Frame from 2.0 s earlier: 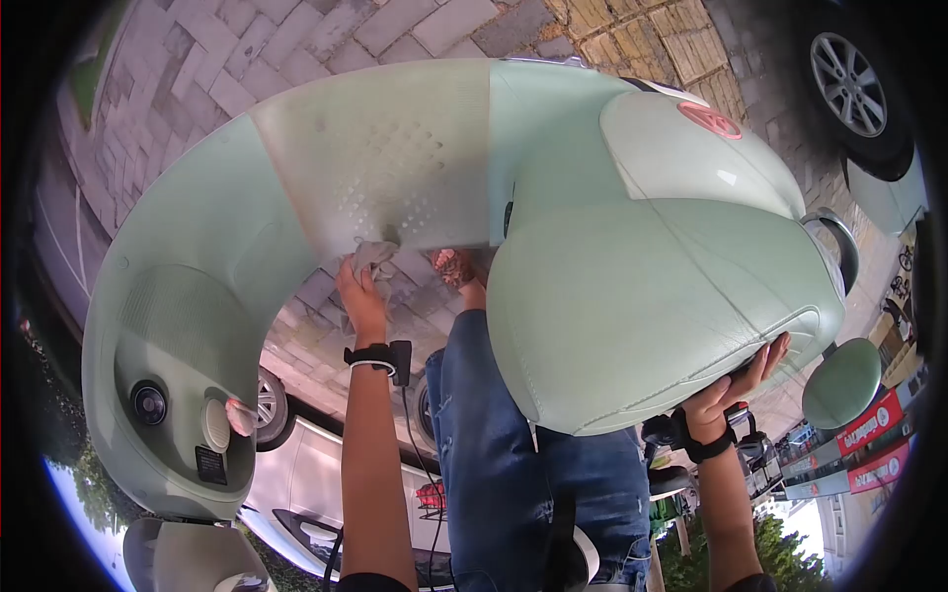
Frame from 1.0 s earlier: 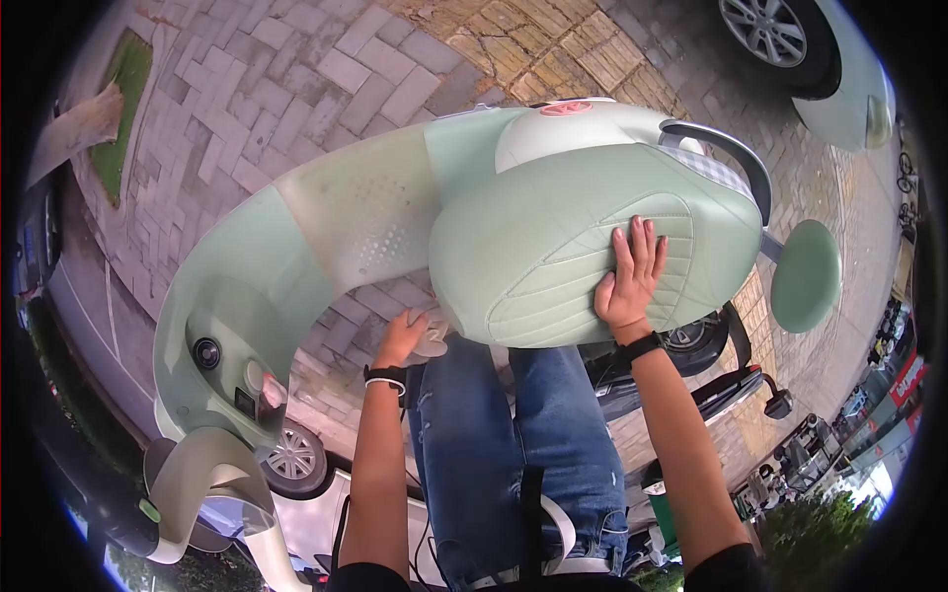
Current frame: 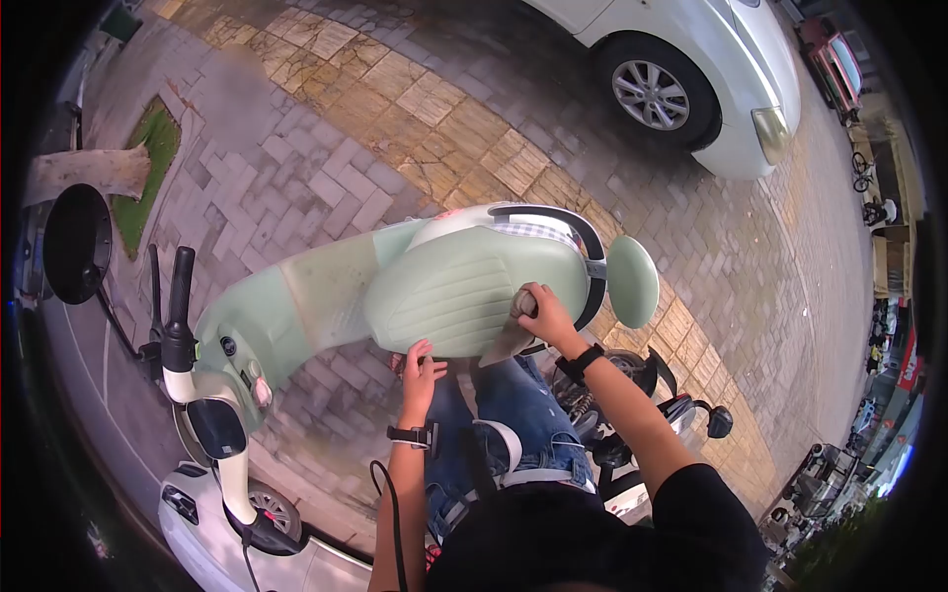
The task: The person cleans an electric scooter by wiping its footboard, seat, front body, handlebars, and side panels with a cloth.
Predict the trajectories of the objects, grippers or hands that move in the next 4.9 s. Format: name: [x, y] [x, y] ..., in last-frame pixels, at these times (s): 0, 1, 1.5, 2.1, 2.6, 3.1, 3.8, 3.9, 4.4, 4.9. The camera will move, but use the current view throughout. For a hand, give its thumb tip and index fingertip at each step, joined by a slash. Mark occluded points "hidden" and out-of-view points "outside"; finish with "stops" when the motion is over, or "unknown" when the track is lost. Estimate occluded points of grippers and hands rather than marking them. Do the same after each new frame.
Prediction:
grey cleaning cloth: [512, 326] [519, 258] [228, 512] [253, 533] [220, 508] [183, 430] [207, 479] [228, 489] [274, 515] [308, 531]
left hand: [428, 357]/[427, 344] [328, 467]/[322, 460] [283, 554]/[279, 551] [279, 537]/[290, 537] [280, 537]/[289, 536] [285, 533]/[291, 532] [286, 552]/[283, 549] [282, 558]/[280, 554] [261, 553]/[261, 549] [214, 518]/[215, 514]
right hand: [525, 321]/[527, 292] [509, 266]/[511, 241] [245, 518]/[219, 509] [262, 534]/[238, 531] [217, 506]/[195, 500] [188, 436]/[167, 422] [205, 486]/[195, 467] [215, 493]/[212, 474] [278, 529]/[287, 509] [304, 526]/[304, 509]

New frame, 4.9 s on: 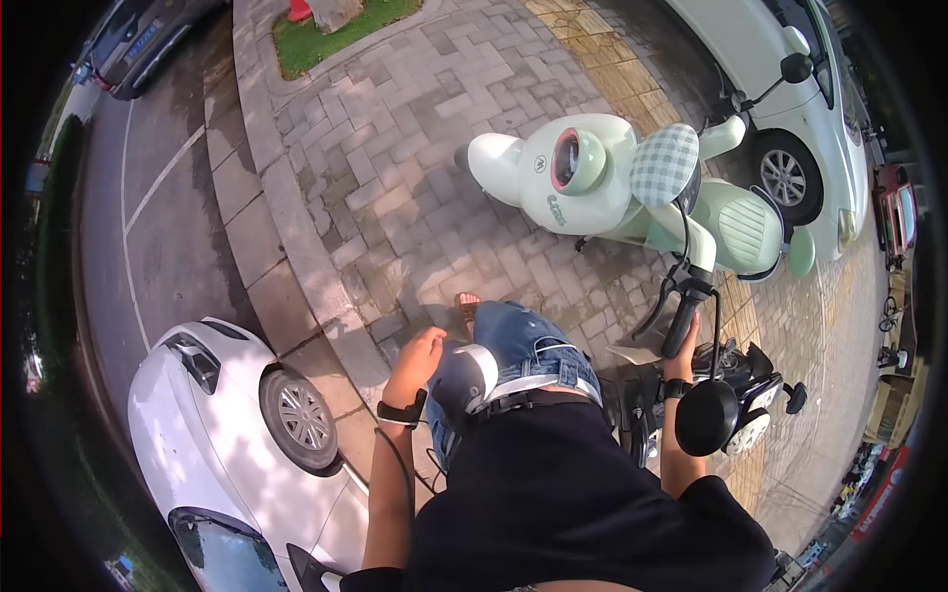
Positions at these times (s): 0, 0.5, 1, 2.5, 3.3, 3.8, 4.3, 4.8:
grey cleaning cloth: [643, 352] [566, 354] [503, 176] [553, 126] [539, 141] [485, 137] [515, 162] [526, 132]
left hand: [439, 338]/[441, 333] [395, 256]/[400, 254] [431, 151]/[437, 155] [553, 114]/[555, 122] [541, 141]/[531, 134] [486, 138]/[479, 129] [507, 167]/[508, 154] [527, 139]/[531, 130]
right hand: [691, 318]/[682, 307] [591, 342]/[579, 338] [497, 175]/[517, 167] [576, 142]/[581, 140] stops

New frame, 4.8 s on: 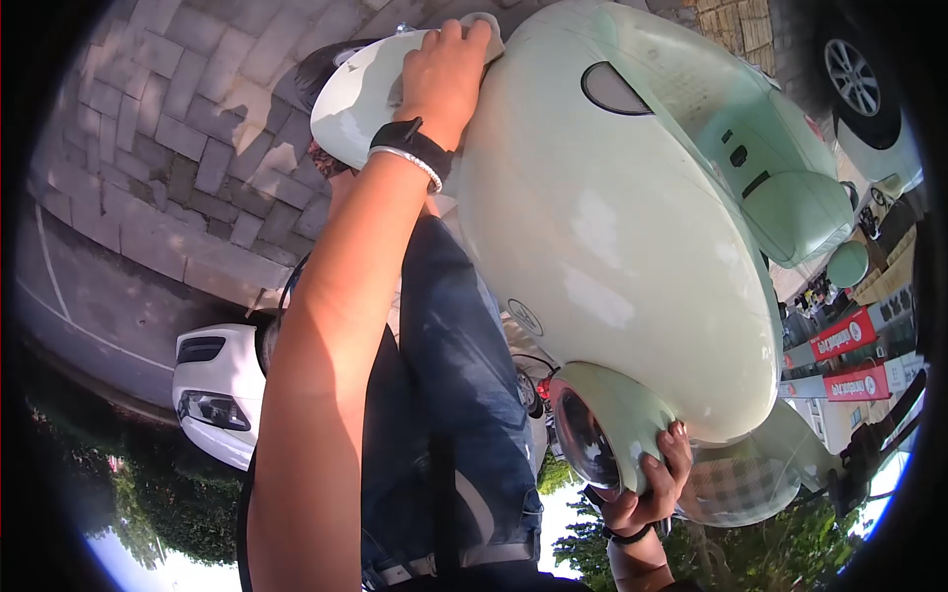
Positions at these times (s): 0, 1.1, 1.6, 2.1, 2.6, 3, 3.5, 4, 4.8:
grey cleaning cloth: [462, 41] [454, 161] [456, 218] [770, 323] [749, 384] [649, 400] [776, 512] [719, 526] [413, 413]
left hand: [468, 68]/[477, 31] [482, 94]/[482, 97] [477, 168]/[463, 164] [781, 356]/[774, 296] [785, 357]/[791, 323] [713, 374]/[676, 332] [780, 519]/[814, 489] [683, 535]/[725, 524] [422, 424]/[403, 401]
right hand: [625, 493]/[645, 457] [628, 489]/[652, 452] [631, 490]/[654, 450] [626, 480]/[647, 446] [627, 482]/[658, 468] [636, 500]/[663, 490] [725, 531]/[753, 532] [741, 508]/[755, 495] [629, 546]/[648, 556]

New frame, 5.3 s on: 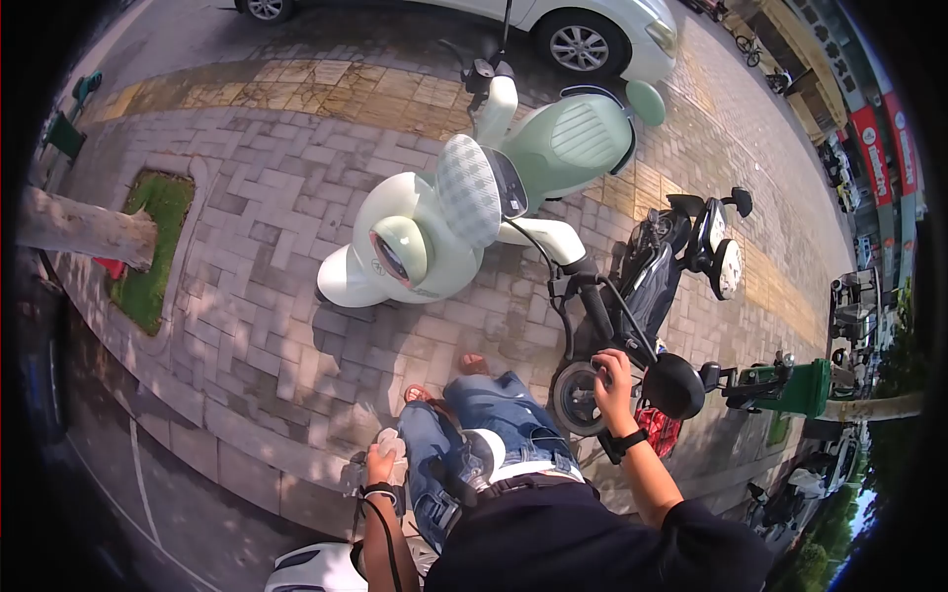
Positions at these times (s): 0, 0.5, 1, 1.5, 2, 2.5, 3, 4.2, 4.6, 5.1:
grey cleaning cloth: [388, 451] [450, 281] [454, 294] [467, 267] [452, 306] [453, 268] [455, 290] [493, 285] [448, 336] [400, 395]
left hand: [396, 449]/[380, 444] [460, 281]/[441, 273] [474, 307]/[460, 296] [474, 268]/[461, 258] [454, 308]/[440, 305] [478, 271]/[467, 264] [476, 305]/[470, 301] [471, 273]/[477, 277] [438, 324]/[437, 325] [396, 379]/[390, 377]
right hand: [596, 372]/[597, 358] [581, 314]/[588, 304] [584, 311]/[591, 301] [585, 307]/[590, 302] [583, 309]/[589, 305] [588, 312]/[595, 312] [601, 308]/[605, 308] [588, 314]/[594, 313] [589, 303]/[594, 293] [571, 317]/[580, 314]

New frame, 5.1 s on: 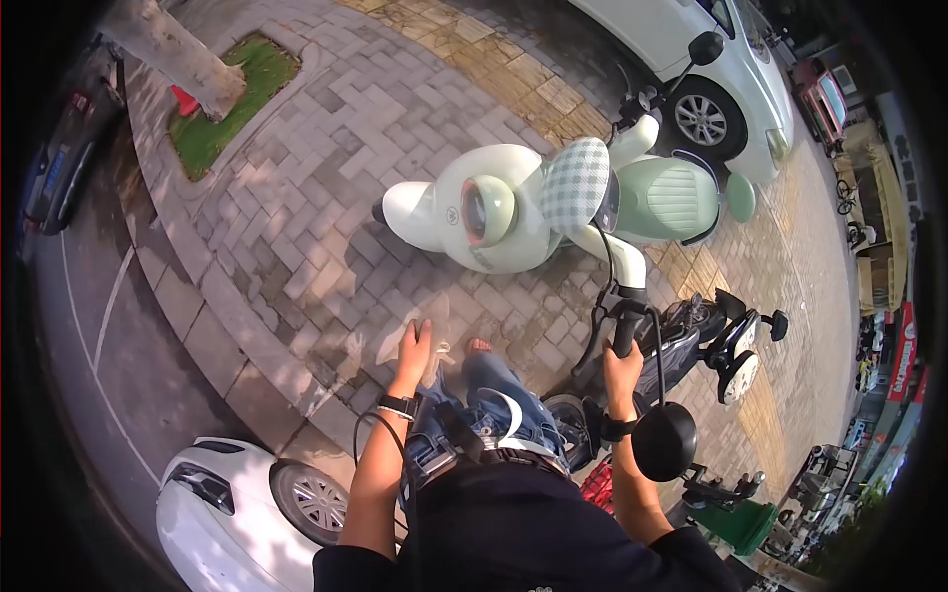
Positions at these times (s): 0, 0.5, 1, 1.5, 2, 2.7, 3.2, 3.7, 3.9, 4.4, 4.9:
grey cleaning cloth: [421, 337] [384, 354] [393, 334] [398, 227] [458, 246] [445, 265] [444, 359] [412, 342] [373, 321] [359, 417] [358, 392]
left hand: [427, 321]/[418, 317] [377, 330]/[374, 331] [391, 332]/[402, 330] [412, 379]/[407, 377] [429, 394]/[415, 390] [429, 408]/[413, 406] [402, 427]/[402, 424] [362, 427]/[360, 417] [382, 448]/[379, 439] [386, 453]/[383, 447] [386, 434]/[379, 430]
right hand: [608, 341]/[616, 343] [599, 358]/[615, 353] [402, 361]/[397, 322] [413, 242]/[396, 235] [460, 265]/[458, 262] [443, 288]/[438, 287] [453, 386]/[445, 367] [413, 359]/[406, 347] [405, 365]/[387, 363] [404, 440]/[387, 440] [407, 417]/[389, 421]

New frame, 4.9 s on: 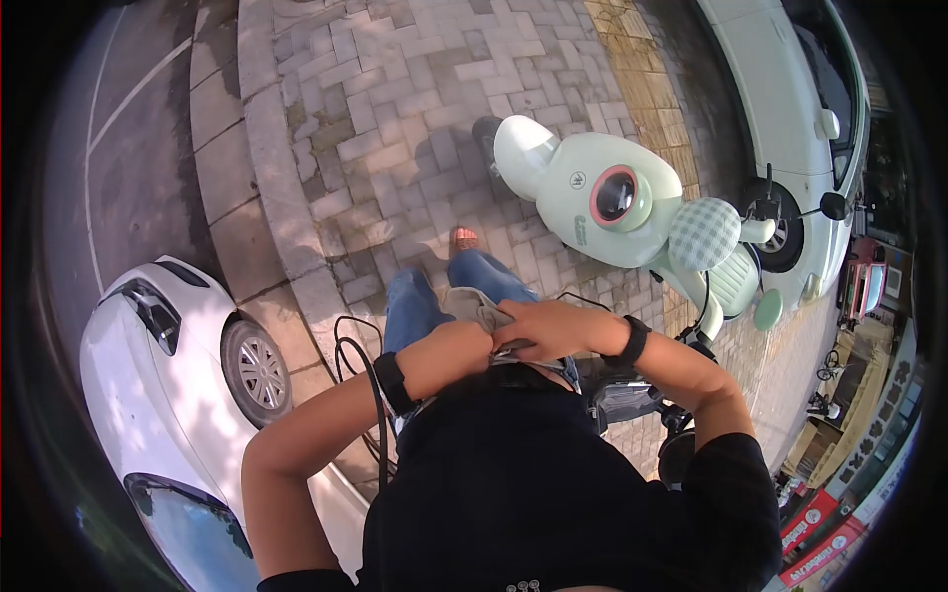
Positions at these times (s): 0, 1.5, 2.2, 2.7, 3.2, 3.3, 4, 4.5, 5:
grey cleaning cloth: [474, 308] [465, 306] [485, 293] [487, 294] [494, 294] [495, 294] [493, 292] [481, 292] [591, 261]
left hand: [484, 364]/[473, 356] [397, 321]/[403, 349] [444, 300]/[443, 310] [457, 281]/[460, 286] [480, 277]/[481, 287] [481, 275]/[482, 284] [468, 267]/[471, 279] [445, 265]/[452, 275] [511, 333]/[505, 329]
right hand: [521, 357]/[496, 352] [489, 351]/[489, 344] [500, 330]/[501, 323] [501, 333]/[497, 326] [500, 330]/[496, 325] [501, 331]/[497, 327] [498, 336]/[493, 330] [488, 338]/[485, 333] [570, 292]/[569, 281]

